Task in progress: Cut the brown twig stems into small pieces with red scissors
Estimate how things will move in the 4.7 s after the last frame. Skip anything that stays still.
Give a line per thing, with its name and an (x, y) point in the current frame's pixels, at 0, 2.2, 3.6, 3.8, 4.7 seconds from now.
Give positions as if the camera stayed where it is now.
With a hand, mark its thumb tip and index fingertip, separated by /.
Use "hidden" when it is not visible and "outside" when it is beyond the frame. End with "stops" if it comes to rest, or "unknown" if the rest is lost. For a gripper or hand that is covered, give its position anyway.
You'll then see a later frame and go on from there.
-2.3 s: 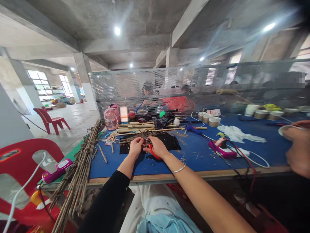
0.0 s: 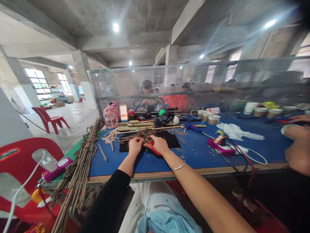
red and yellow scissors: (151, 146) (169, 133) (157, 141) stops
small bunch of brown twig stems: (145, 140) (144, 134) (139, 133) (139, 134) (137, 132)
left hand: (144, 140)/(144, 141) (145, 135)/(140, 135) (136, 133)/(136, 131) (137, 136)/(137, 133) (134, 133)/(135, 132)
right hand: (145, 145)/(149, 139) (169, 124)/(166, 128) (153, 140)/(157, 137) (155, 140)/(157, 137) (156, 141)/(154, 137)

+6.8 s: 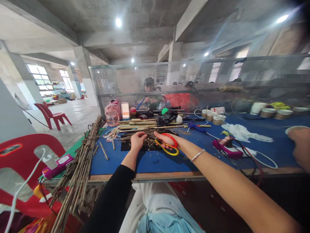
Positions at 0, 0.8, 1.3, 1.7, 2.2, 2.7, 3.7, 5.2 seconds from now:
red and yellow scissors: (164, 143) (163, 142) (165, 142) (167, 138) (163, 133) (164, 133) (159, 138) (159, 137)
small bunch of brown twig stems: (147, 134) (147, 134) (148, 135) (141, 133) (140, 132) (142, 131) (148, 132) (148, 133)
left hand: (146, 135)/(146, 134) (147, 136)/(147, 136) (146, 137)/(146, 135) (138, 135)/(139, 133) (138, 136)/(139, 133) (140, 135)/(140, 134) (145, 132)/(143, 132) (147, 135)/(148, 134)

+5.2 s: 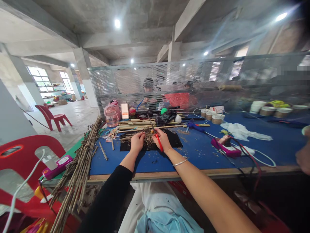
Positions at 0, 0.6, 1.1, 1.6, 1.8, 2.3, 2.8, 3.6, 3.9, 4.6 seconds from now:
red and yellow scissors: (157, 137) (158, 136) (157, 137) (159, 136) (159, 135) (159, 137) (153, 141) stops
left hand: (145, 134)/(146, 134) (148, 138)/(150, 135) (149, 139)/(151, 139) (150, 141)/(151, 140) (149, 140)/(151, 139) (146, 135)/(147, 134) stops
right hand: (153, 136)/(152, 131) (153, 134)/(155, 129) (152, 136)/(153, 131) (154, 135)/(154, 130) (153, 136)/(153, 131) (152, 137)/(155, 130) (147, 142)/(150, 132) stops

